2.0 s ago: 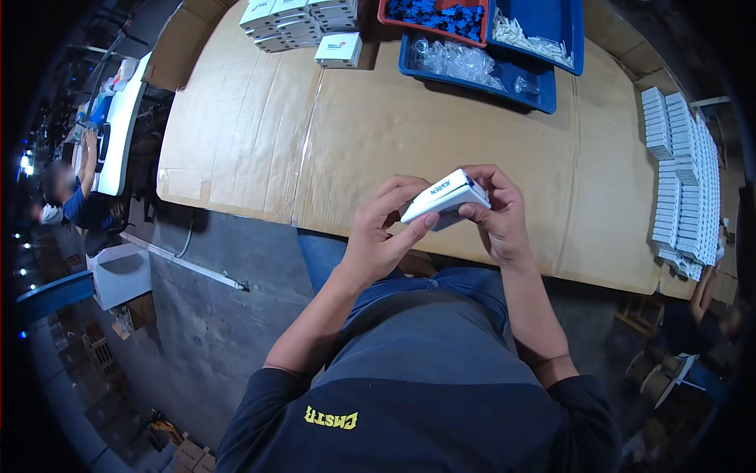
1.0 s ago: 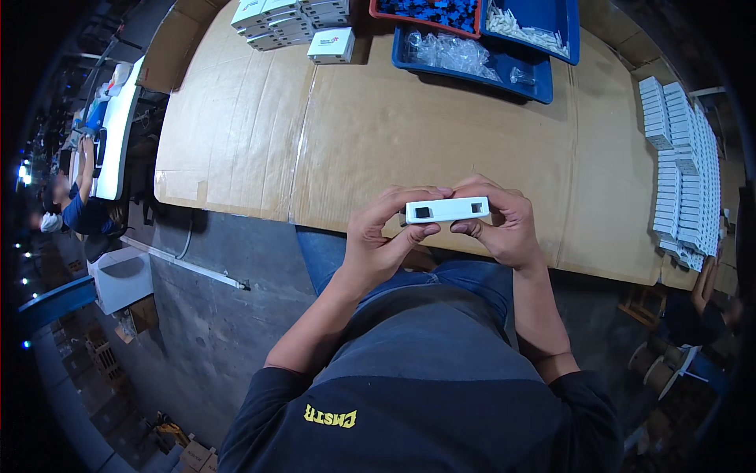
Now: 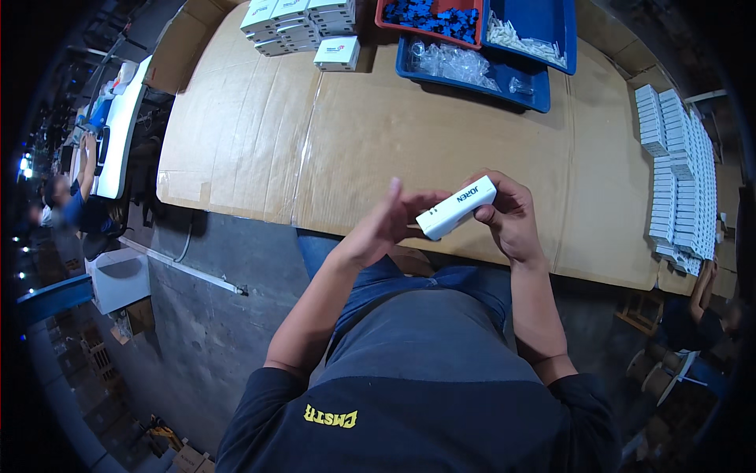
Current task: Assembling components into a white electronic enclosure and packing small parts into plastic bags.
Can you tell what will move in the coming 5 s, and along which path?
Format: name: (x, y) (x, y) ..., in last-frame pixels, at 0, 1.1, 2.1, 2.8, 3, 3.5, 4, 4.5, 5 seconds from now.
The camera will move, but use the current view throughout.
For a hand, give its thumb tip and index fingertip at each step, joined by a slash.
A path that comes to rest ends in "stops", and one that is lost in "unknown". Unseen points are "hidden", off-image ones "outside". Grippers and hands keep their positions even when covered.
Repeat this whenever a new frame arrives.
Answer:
white plastic enclosure: (456, 208) (498, 221) (543, 224) (654, 282) (661, 273) (663, 270) (660, 262) hidden hidden
left hand: (404, 184)/(444, 196) (410, 266)/(411, 250) (431, 240)/(434, 232) (489, 232)/(495, 213) (482, 231)/(488, 212) (481, 233)/(495, 212) (476, 231)/(487, 208) (485, 224)/(491, 216) (458, 212)/(461, 205)
right hand: (468, 216)/(466, 186) (481, 238)/(512, 208) (536, 236)/(548, 210) (649, 273)/(659, 292) (655, 267)/(663, 283) (662, 271)/(671, 274) (660, 270)/(667, 265) (638, 261)/(643, 255) (527, 248)/(525, 235)

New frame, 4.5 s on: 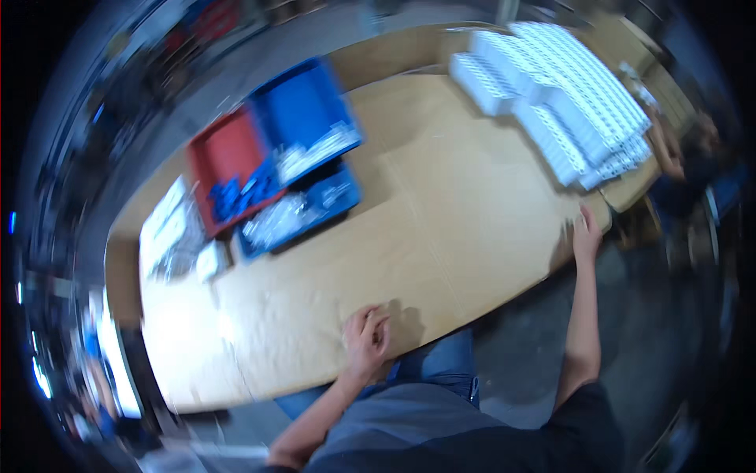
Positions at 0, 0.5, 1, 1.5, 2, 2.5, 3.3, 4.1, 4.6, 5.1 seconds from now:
white plastic enclosure: hidden hidden hidden hidden hidden hidden (135, 169) (332, 347) (329, 339) (317, 318)
left hand: (385, 326)/(384, 317) (350, 335)/(348, 329) (246, 329)/(236, 317) (250, 332)/(238, 320) (251, 333)/(241, 321) (250, 333)/(240, 322) (250, 331)/(238, 317) (293, 342)/(332, 327) (318, 333)/(347, 334) (310, 314)/(332, 311)
right hand: (580, 218)/(582, 206) (423, 327)/(413, 319) (279, 235)/(277, 227) (154, 153)/(176, 161) (181, 172)/(211, 180) (184, 174)/(209, 174) (147, 167)/(134, 157) (336, 340)/(330, 317) (331, 356)/(321, 325) (320, 338)/(313, 302)

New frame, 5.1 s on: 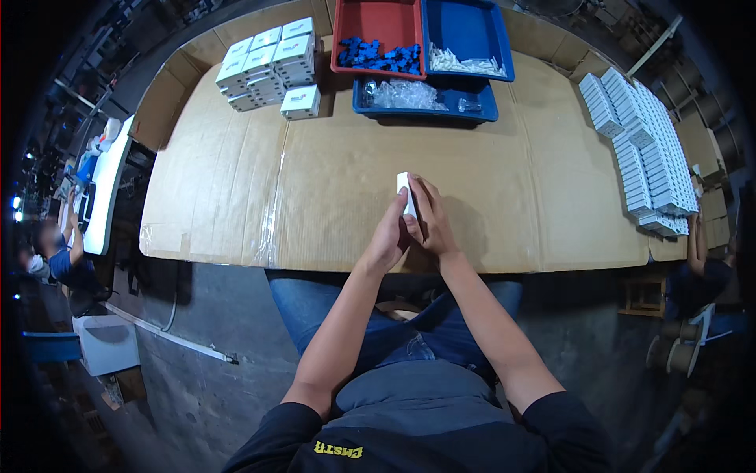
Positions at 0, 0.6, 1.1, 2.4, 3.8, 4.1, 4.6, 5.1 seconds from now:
white plastic enclosure: (406, 196) (404, 199) (400, 196) (397, 201) (395, 262) (393, 269) (396, 273) (395, 237)
left hand: (400, 190)/(420, 198) (403, 193)/(417, 202) (400, 194)/(412, 189) (404, 210)/(385, 173) (394, 297)/(383, 224) (387, 310)/(381, 230) (394, 312)/(388, 232) (365, 227)/(394, 200)
right hand: (405, 216)/(413, 177) (414, 217)/(409, 186) (416, 206)/(407, 180) (427, 201)/(413, 188) (403, 268)/(398, 232) (406, 272)/(395, 237) (412, 276)/(400, 243) (410, 279)/(418, 232)

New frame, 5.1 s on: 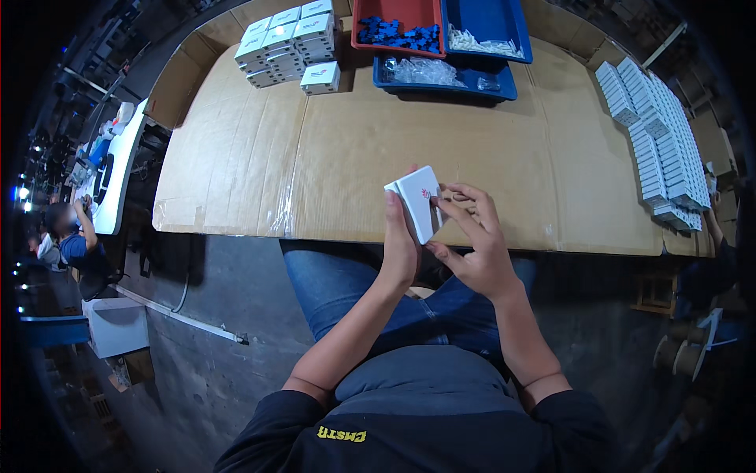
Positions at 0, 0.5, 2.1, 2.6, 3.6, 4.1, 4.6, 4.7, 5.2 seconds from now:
white plastic enclosure: (417, 203) (437, 220) (408, 207) (401, 206) (407, 201) (408, 206) (413, 218) (416, 220) (416, 230)
left hand: (388, 191)/(415, 168) (420, 203)/(454, 206) (398, 195)/(426, 204) (391, 198)/(415, 196) (408, 210)/(401, 170) (412, 221)/(404, 181) (418, 265)/(395, 179) (422, 273)/(400, 179) (417, 259)/(406, 194)
right hand: (431, 246)/(440, 198) (429, 258)/(441, 189) (428, 227)/(421, 196) (427, 227)/(416, 194) (414, 242)/(420, 198) (419, 245)/(421, 203) (413, 233)/(418, 203) (413, 233)/(420, 202) (419, 246)/(418, 211)

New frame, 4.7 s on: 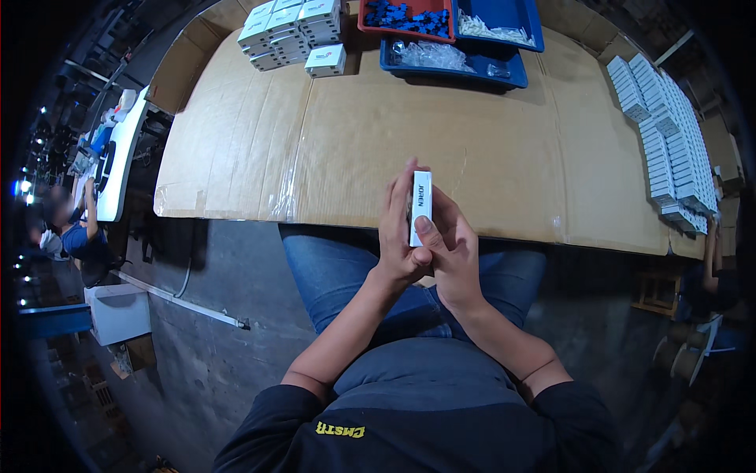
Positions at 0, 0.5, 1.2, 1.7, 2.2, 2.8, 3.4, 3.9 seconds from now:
white plastic enclosure: (422, 206) (421, 216) (404, 194) (434, 220) (439, 190) (413, 193) (414, 194) (403, 198)
left hand: (428, 262)/(406, 163) (422, 247)/(412, 178) (408, 224)/(393, 157) (406, 196)/(449, 198) (440, 212)/(431, 176) (404, 185)/(424, 185) (409, 186)/(428, 196) (383, 179)/(406, 187)
right hand: (419, 219)/(426, 188) (425, 233)/(424, 197) (430, 221)/(426, 178) (420, 257)/(434, 186) (477, 212)/(438, 165) (430, 222)/(426, 181) (436, 217)/(430, 187) (441, 199)/(424, 179)

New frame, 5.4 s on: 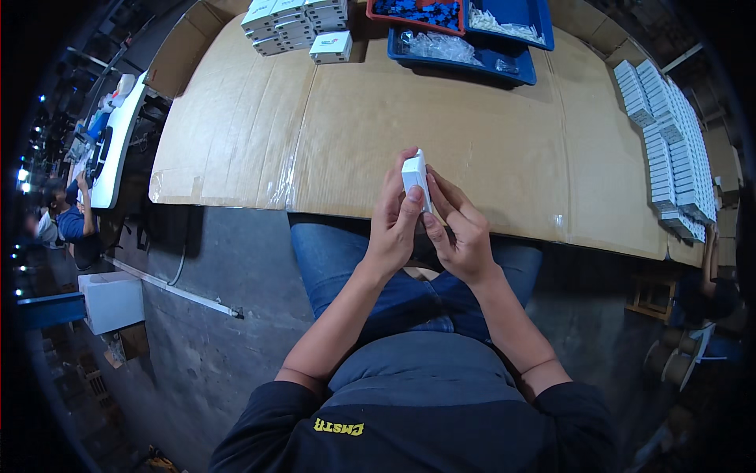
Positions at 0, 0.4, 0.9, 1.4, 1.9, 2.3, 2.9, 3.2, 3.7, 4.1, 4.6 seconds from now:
white plastic enclosure: (416, 181) (411, 185) (405, 195) (406, 209) (411, 218) (413, 219) (401, 192) (430, 210) (416, 196) (426, 207) (421, 213)
left hand: (414, 188)/(423, 164) (414, 193)/(410, 159) (425, 237)/(389, 155) (410, 251)/(395, 174) (407, 251)/(398, 179) (410, 252)/(400, 180) (355, 182)/(391, 155) (401, 177)/(442, 185) (417, 200)/(406, 154) (431, 244)/(413, 167) (419, 234)/(411, 176)
right hand: (421, 218)/(428, 178) (423, 217)/(422, 178) (406, 210)/(407, 183) (408, 219)/(411, 185) (422, 226)/(415, 190) (427, 223)/(414, 190) (420, 241)/(430, 179) (416, 246)/(429, 175) (444, 215)/(445, 166) (419, 210)/(423, 185) (442, 210)/(415, 202)

